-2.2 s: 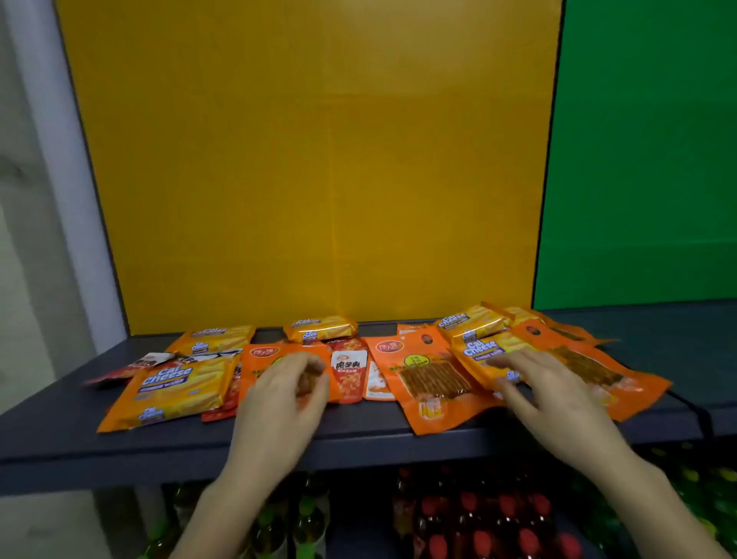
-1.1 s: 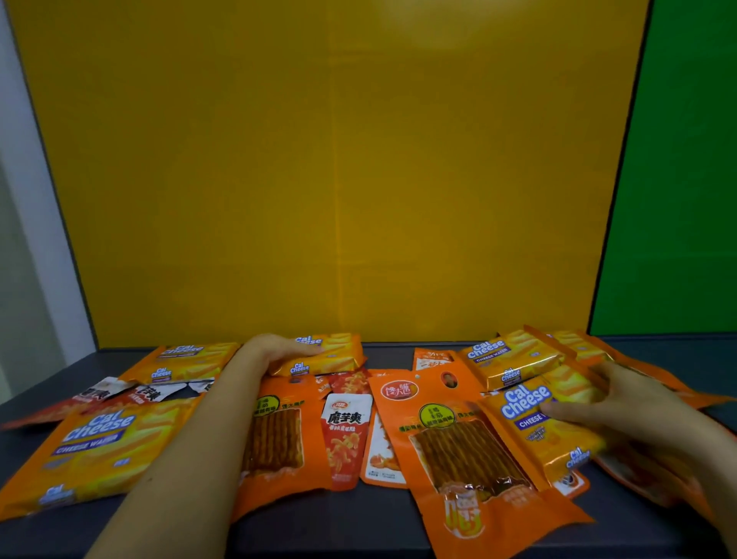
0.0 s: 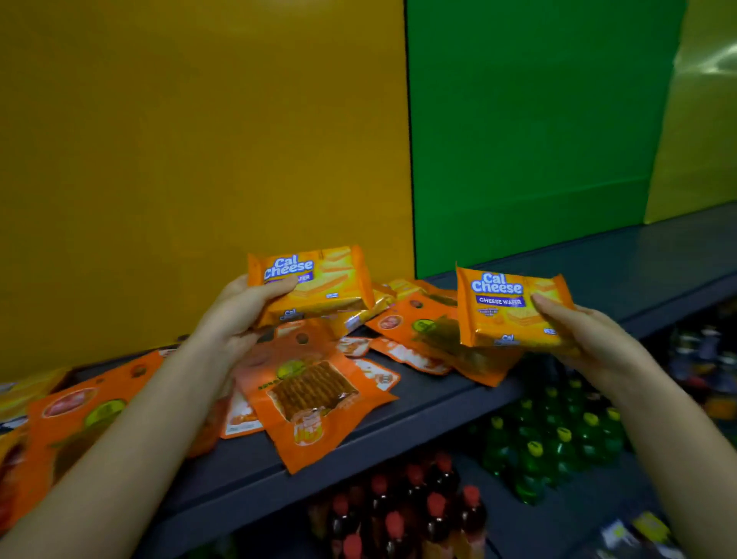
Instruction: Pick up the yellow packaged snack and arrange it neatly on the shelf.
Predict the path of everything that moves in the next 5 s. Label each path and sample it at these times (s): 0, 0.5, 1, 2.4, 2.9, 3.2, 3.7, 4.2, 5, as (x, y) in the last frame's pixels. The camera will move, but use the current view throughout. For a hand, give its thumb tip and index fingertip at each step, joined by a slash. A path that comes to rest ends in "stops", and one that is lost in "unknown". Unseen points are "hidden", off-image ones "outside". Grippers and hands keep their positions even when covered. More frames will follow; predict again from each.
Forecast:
yellow Cal Cheese wafer pack: (311, 284) (549, 316) (571, 279) (475, 271) stops
yellow Cal Cheese wafer pack: (515, 309) outside (720, 285) (514, 290) (529, 283) stops
yellow Cal Cheese wafer pack: (363, 311) (363, 311) (363, 311) (363, 311) (363, 311) (363, 311) (363, 311) (358, 307) (349, 290)
left hand: (299, 281)/(295, 275) (546, 311)/(530, 298) (573, 277)/(558, 275) (467, 268)/(448, 274) (463, 249)/(452, 251) (418, 283)/(407, 289) (336, 298)/(322, 310) (366, 296)/(331, 325) (347, 290)/(320, 281)
right hand: (530, 298)/(525, 308) outside outside/(728, 272) (531, 279)/(528, 279) (544, 259)/(534, 255) (515, 267)/(506, 271) (435, 274)/(427, 275) (396, 278)/(413, 280) (387, 280)/(397, 273)

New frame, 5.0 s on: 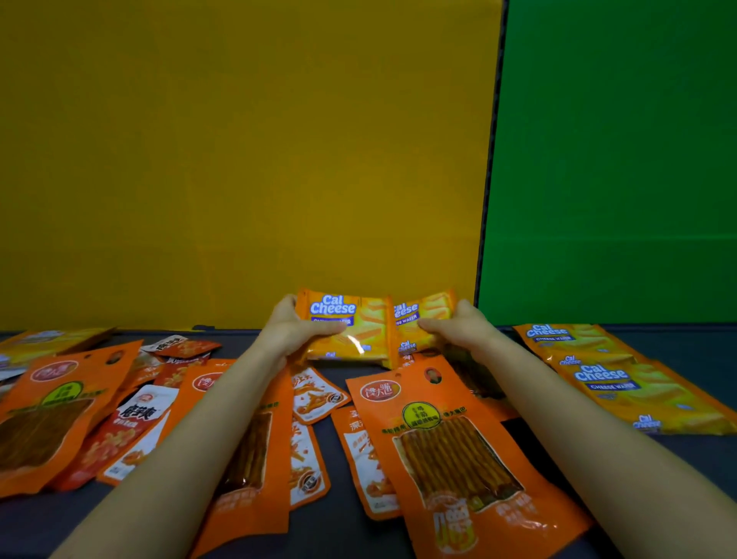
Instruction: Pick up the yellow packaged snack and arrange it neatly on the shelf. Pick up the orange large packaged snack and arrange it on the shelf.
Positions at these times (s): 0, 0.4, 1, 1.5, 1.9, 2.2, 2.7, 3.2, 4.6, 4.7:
yellow Cal Cheese wafer pack: (346, 327) (340, 262) (660, 389) (710, 466) (683, 464) (692, 469) (696, 461) stops
yellow Cal Cheese wafer pack: (421, 323) (461, 264) outside outside outside outside outside (718, 340) (733, 342) (733, 342)
left hand: (346, 326)/(320, 307) (343, 266)/(318, 245) (678, 386)/(663, 371) outside/(694, 444) (725, 463)/(616, 446) (724, 424)/(607, 378) (733, 338)/(689, 319) (727, 353)/(683, 336) outside outside
right hand: (416, 322)/(441, 313) (466, 265)/(507, 245) outside outside outside outside outside outside (523, 513)/(511, 469) (488, 502)/(491, 443)

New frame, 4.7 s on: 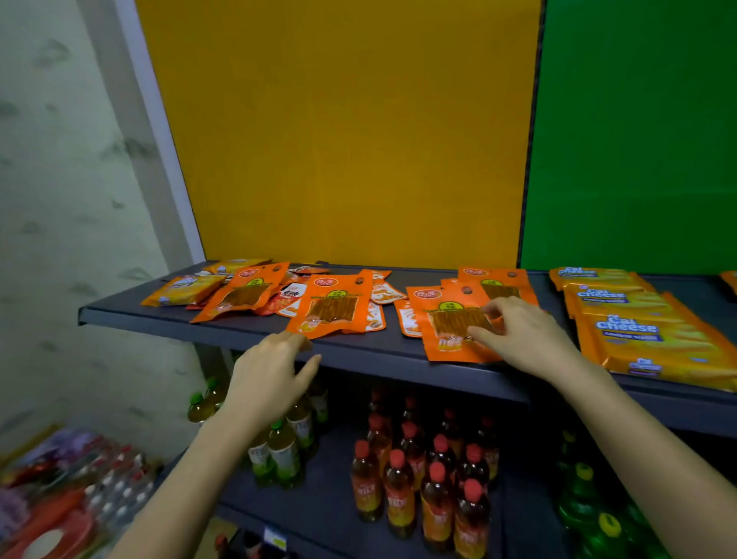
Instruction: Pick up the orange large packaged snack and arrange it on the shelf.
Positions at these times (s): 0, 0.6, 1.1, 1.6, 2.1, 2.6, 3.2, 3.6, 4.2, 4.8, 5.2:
large orange snack-stick pouch: (332, 305) (343, 312) (350, 319) (352, 313) (405, 295) (681, 373) outside outside outside outside outside
large orange snack-stick pouch: (457, 323) (463, 325) (473, 328) (467, 318) (560, 341) outside hidden outside outside outside outside
left hand: (321, 346)/(311, 339) (333, 304)/(296, 296) (333, 311)/(304, 288) (326, 301)/(314, 283) (374, 292)/(376, 280) (672, 366)/(675, 351) outside outside outside outside outside
right hand: (465, 325)/(481, 308) (440, 325)/(490, 294) (451, 328)/(511, 290) (448, 314)/(481, 310) (548, 334)/(570, 328) outside unknown

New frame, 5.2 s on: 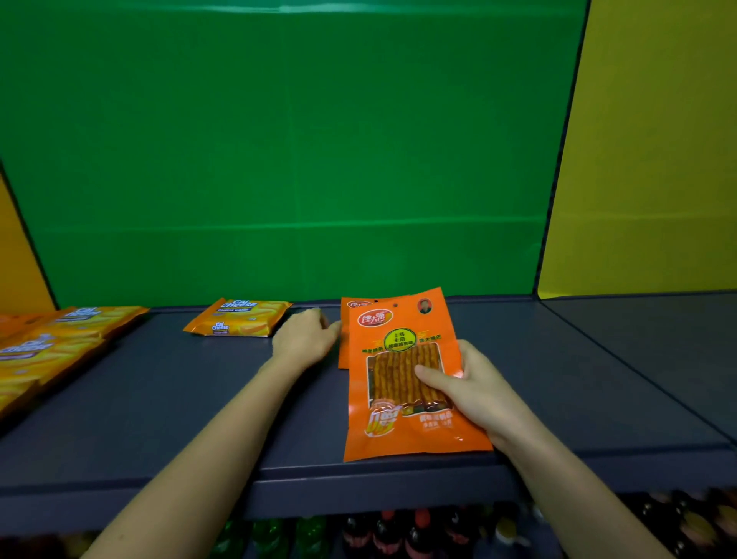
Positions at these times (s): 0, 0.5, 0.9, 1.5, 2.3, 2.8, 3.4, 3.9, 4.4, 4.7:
large orange snack-stick pouch: (405, 376) (389, 388) (382, 376) stops
large orange snack-stick pouch: (17, 324) (17, 324) (17, 324) (17, 324) (17, 324) (17, 324) (0, 344) (26, 340) outside outside
left hand: (339, 316)/(322, 327) (302, 348)/(287, 350) (268, 367)/(250, 368) outside unknown
right hand: (413, 363)/(423, 346) (398, 376)/(429, 354) (403, 353)/(426, 331) outside outside outside outside outside outside outside

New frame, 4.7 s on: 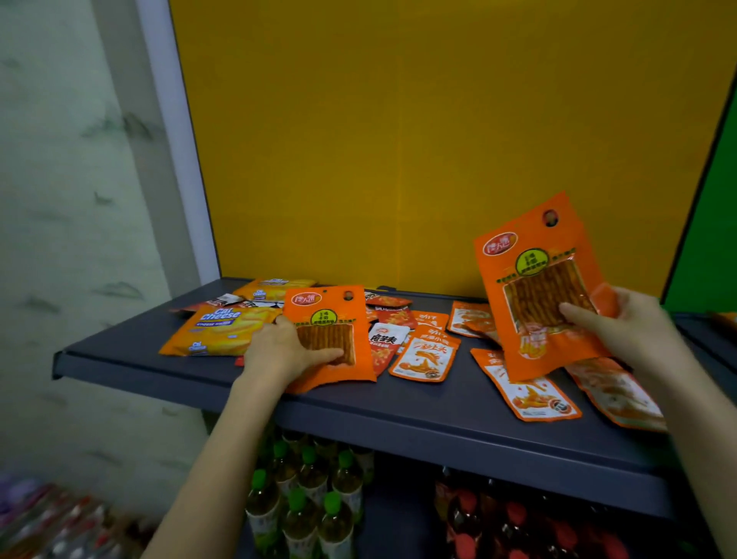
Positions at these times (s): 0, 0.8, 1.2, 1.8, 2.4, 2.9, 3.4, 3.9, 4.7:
large orange snack-stick pouch: (546, 288) (526, 300) outside hidden hidden hidden hidden hidden hidden
large orange snack-stick pouch: (324, 339) (346, 332) (465, 323) outside hidden hidden hidden outside outside
left hand: (341, 348)/(282, 322) (322, 323)/(322, 322) (441, 312)/(448, 310) outside unknown
right hand: (554, 306)/(566, 310) (534, 310)/(540, 309) outside unknown

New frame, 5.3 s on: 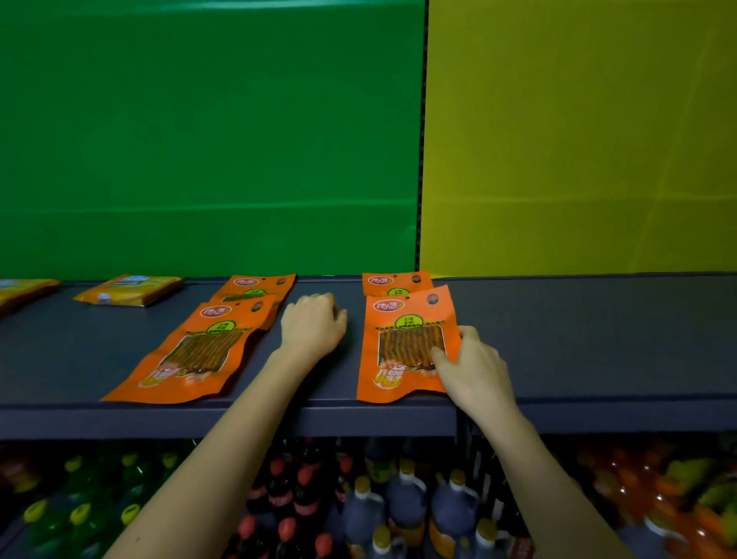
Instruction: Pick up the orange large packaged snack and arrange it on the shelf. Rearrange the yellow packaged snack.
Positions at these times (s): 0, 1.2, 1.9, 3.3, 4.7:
large orange snack-stick pouch: (408, 345) (342, 379) hidden hidden hidden
left hand: (342, 303)/(327, 306) outside unknown
right hand: (434, 342)/(450, 333) (33, 495)/(21, 485) outside outside outside

